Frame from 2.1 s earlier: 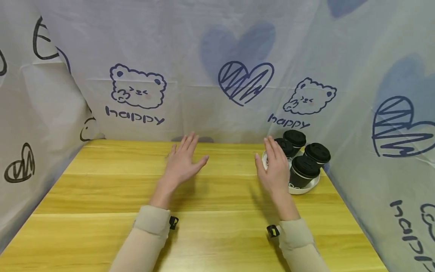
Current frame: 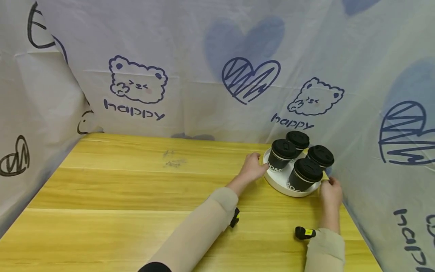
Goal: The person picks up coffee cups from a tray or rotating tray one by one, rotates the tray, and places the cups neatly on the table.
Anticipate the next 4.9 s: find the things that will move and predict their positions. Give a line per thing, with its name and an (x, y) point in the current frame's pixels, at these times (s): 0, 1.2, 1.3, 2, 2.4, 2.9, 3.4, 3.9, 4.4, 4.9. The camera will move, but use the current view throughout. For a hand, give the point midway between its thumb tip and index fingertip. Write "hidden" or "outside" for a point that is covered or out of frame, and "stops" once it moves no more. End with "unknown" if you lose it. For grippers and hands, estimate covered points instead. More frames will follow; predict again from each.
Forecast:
white round tray: (292, 175) (292, 174) (291, 174) (274, 171) (259, 169) (241, 169) (219, 167) (203, 166) stops
black lidded coffee cup: (281, 155) (279, 154) (279, 154) (259, 153) (245, 154) (226, 153) (202, 154) (187, 156) stops
black lidded coffee cup: (304, 175) (303, 175) (302, 175) (285, 172) (272, 170) (253, 169) (231, 166) (217, 164) stops
black lidded coffee cup: (318, 160) (318, 160) (317, 160) (298, 155) (283, 152) (263, 149) (239, 145) (222, 142) stops
black lidded coffee cup: (296, 144) (296, 143) (296, 143) (276, 140) (260, 138) (239, 137) (215, 135) (196, 135) stops
left hand: (260, 157) (263, 168) (262, 168) (246, 168) (233, 169) (217, 169) (196, 171) (183, 172) (181, 169) (180, 166)
right hand: (323, 176) (312, 180) (311, 180) (294, 175) (281, 172) (263, 169) (242, 165) (228, 161) stops

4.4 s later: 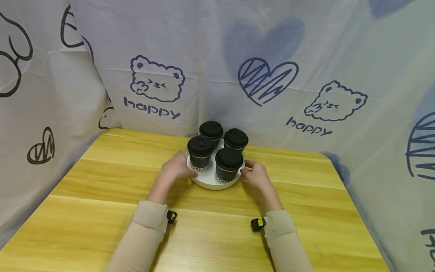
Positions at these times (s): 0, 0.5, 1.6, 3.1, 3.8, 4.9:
black lidded coffee cup: (200, 153) (200, 152) (200, 152) (199, 151) (192, 144) (159, 139)
left hand: (193, 168) (192, 165) (200, 149) (199, 148) (192, 141) (160, 137)

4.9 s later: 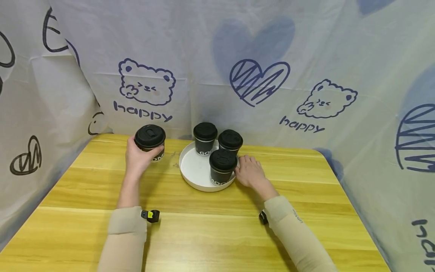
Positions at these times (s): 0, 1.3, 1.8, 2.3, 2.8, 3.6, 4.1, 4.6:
black lidded coffee cup: (151, 143) (111, 146) stops
left hand: (152, 141) (115, 142) (113, 144) (110, 140) (118, 130) (160, 136) (181, 155) (185, 164)

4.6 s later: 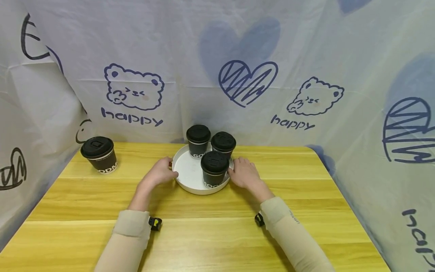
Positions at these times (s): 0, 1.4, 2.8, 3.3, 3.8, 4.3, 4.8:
black lidded coffee cup: (214, 169) (208, 171) (202, 171) (200, 171) (198, 171) stops
black lidded coffee cup: (222, 147) (225, 152) (225, 157) (225, 158) (224, 160) stops
black lidded coffee cup: (198, 141) (204, 141) (209, 141) (210, 140) (212, 140) stops

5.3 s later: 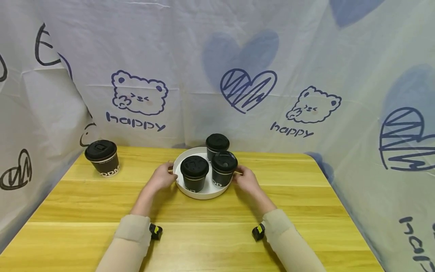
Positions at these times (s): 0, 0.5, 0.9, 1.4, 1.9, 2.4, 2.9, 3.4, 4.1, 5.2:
black lidded coffee cup: (194, 174) (193, 173) (191, 171) (188, 171) (188, 169) (186, 167) (185, 166) (185, 164) stops
black lidded coffee cup: (223, 168) (223, 169) (221, 171) (219, 174) (218, 174) (215, 175) (213, 175) (210, 174) (207, 175) (207, 175)
black lidded coffee cup: (217, 147) (218, 147) (220, 148) (221, 150) (223, 152) (224, 154) (225, 154) (225, 156) (225, 160) (226, 160)

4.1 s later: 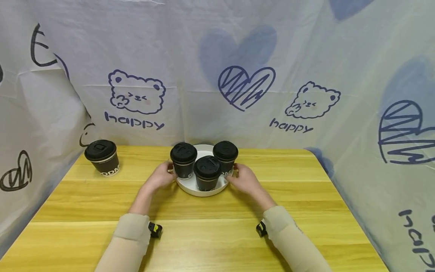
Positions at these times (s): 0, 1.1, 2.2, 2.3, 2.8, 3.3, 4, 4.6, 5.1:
black lidded coffee cup: (184, 160) (184, 160) (184, 160) (183, 160) (184, 160) (184, 160) (183, 158) (181, 155) (172, 155)
left hand: (177, 168) (176, 167) (182, 157) (182, 157) (186, 157) (187, 157) (186, 155) (183, 152) (175, 152)

